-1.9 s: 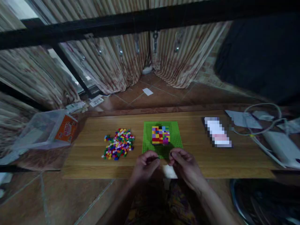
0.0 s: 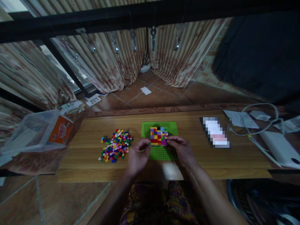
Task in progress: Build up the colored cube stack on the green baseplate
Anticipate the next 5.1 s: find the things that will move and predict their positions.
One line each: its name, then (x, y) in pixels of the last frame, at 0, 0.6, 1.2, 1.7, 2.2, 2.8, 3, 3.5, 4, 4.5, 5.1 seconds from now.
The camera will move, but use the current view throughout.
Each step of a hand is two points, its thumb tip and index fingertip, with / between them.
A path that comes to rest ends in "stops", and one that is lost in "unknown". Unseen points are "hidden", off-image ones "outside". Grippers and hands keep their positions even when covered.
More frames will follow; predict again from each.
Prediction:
small yellow cube: hidden hidden hidden hidden hidden hidden hidden hidden (127, 154) (129, 155) (158, 156)
left hand: (151, 146)/(152, 144) (155, 142)/(158, 138) (156, 140)/(159, 139) (155, 141)/(155, 136) (153, 138)/(154, 134) (155, 138)/(155, 134) (153, 138)/(152, 134) (152, 150)/(152, 142) (119, 166)/(120, 160) (126, 159)/(127, 154) (146, 149)/(147, 147)
right hand: (167, 140)/(168, 139) (170, 140)/(171, 140) (170, 140)/(170, 141) (170, 141)/(170, 140) (170, 140)/(170, 141) (169, 140)/(169, 140) (171, 140)/(170, 138) (171, 144)/(172, 139) (128, 155)/(126, 155) (131, 155)/(130, 157) (159, 157)/(157, 155)

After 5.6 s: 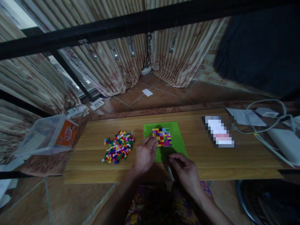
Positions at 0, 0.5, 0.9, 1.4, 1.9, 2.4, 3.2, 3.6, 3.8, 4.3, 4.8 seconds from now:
small yellow cube: (169, 159) (169, 159) (168, 160) (164, 151) hidden hidden hidden hidden hidden hidden hidden
left hand: (157, 143)/(161, 143) (157, 141)/(157, 139) (158, 140)/(154, 137) (151, 139)/(150, 137) (153, 148)/(156, 143) (154, 148)/(156, 142) (155, 151)/(157, 141) (144, 154)/(146, 147) (128, 152)/(131, 147) (133, 144)/(135, 141) (134, 142)/(134, 141)
right hand: (170, 159)/(169, 158) (170, 159)/(169, 158) (168, 160)/(167, 159) (166, 151)/(163, 147) (158, 142)/(151, 138) (159, 138)/(158, 133) (157, 138)/(157, 133) (165, 143)/(164, 139) (168, 150)/(166, 146) (169, 154)/(167, 152) (167, 155)/(165, 152)

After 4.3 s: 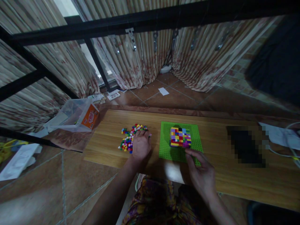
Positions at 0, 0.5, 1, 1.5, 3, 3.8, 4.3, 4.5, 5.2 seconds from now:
small green cube: hidden hidden hidden (167, 150) (171, 142) (173, 136) hidden hidden hidden
left hand: (150, 138)/(151, 136) (151, 136)/(151, 136) (151, 135)/(151, 132) (167, 147)/(166, 144) (172, 141)/(169, 146) (171, 139)/(171, 141) (170, 138)/(169, 142) (161, 137)/(167, 142) (163, 144)/(171, 148)
right hand: (188, 156)/(185, 153) (187, 156)/(184, 153) (185, 155)/(181, 152) (168, 153)/(164, 149) (174, 143)/(171, 141) (175, 137)/(175, 136) (174, 137)/(174, 138) (179, 139)/(177, 138) (171, 156)/(167, 155)

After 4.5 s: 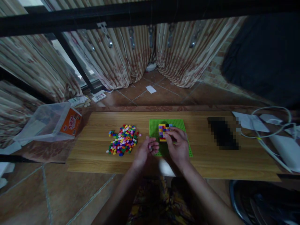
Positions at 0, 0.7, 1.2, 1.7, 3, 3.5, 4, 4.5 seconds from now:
small green cube: hidden (155, 156) hidden hidden hidden hidden (153, 150) (157, 153)
left hand: (149, 136)/(156, 140) (152, 142)/(160, 145) (157, 146)/(159, 146) (161, 139)/(161, 140) (162, 138)/(160, 140) (162, 138)/(159, 141) (154, 136)/(155, 140) (149, 138)/(160, 140)
right hand: (166, 136)/(164, 135) (160, 154)/(156, 153) (163, 151)/(160, 149) (163, 139)/(160, 137) (164, 137)/(162, 138) (164, 138)/(162, 138) (169, 143)/(166, 141) (158, 155)/(155, 151)

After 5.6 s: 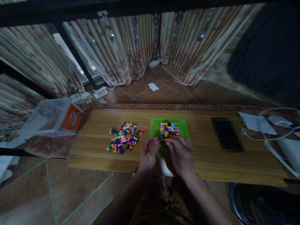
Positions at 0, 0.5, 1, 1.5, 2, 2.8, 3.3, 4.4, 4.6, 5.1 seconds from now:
small green cube: hidden hidden hidden hidden hidden hidden hidden (148, 154) (154, 154) (170, 153)
left hand: (159, 141)/(159, 141) (161, 138)/(160, 137) (162, 136)/(161, 137) (165, 136)/(162, 134) (164, 136)/(162, 135) (114, 159)/(111, 141) (124, 154)/(124, 138) (144, 144)/(152, 145) (160, 152)/(160, 160) (171, 152)/(168, 157)
right hand: (168, 143)/(164, 141) (166, 137)/(164, 137) (164, 137)/(166, 133) (175, 139)/(172, 136) (174, 142)/(172, 138) (131, 154)/(132, 139) (133, 148)/(128, 140) (150, 156)/(149, 146) (164, 153)/(161, 145) (172, 155)/(171, 144)

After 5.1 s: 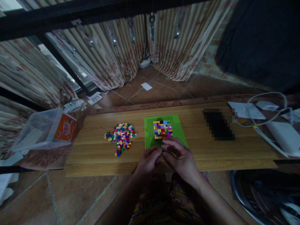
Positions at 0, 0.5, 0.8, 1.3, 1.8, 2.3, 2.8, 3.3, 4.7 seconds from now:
small green cube: (163, 151) (165, 150) (163, 137) (160, 135) (159, 135) hidden hidden hidden hidden
left hand: (163, 149)/(162, 154) (167, 150)/(166, 154) (157, 143)/(157, 146) (154, 141)/(155, 139) (154, 141)/(155, 138) (155, 141)/(155, 140) (147, 140)/(156, 142) (153, 143)/(159, 141) (153, 146)/(155, 141)
right hand: (165, 153)/(163, 142) (167, 151)/(164, 149) (165, 138)/(163, 137) (161, 136)/(160, 135) (160, 135)/(160, 133) (160, 135)/(161, 133) (158, 152)/(155, 147) (161, 150)/(159, 148) (163, 136)/(160, 135)

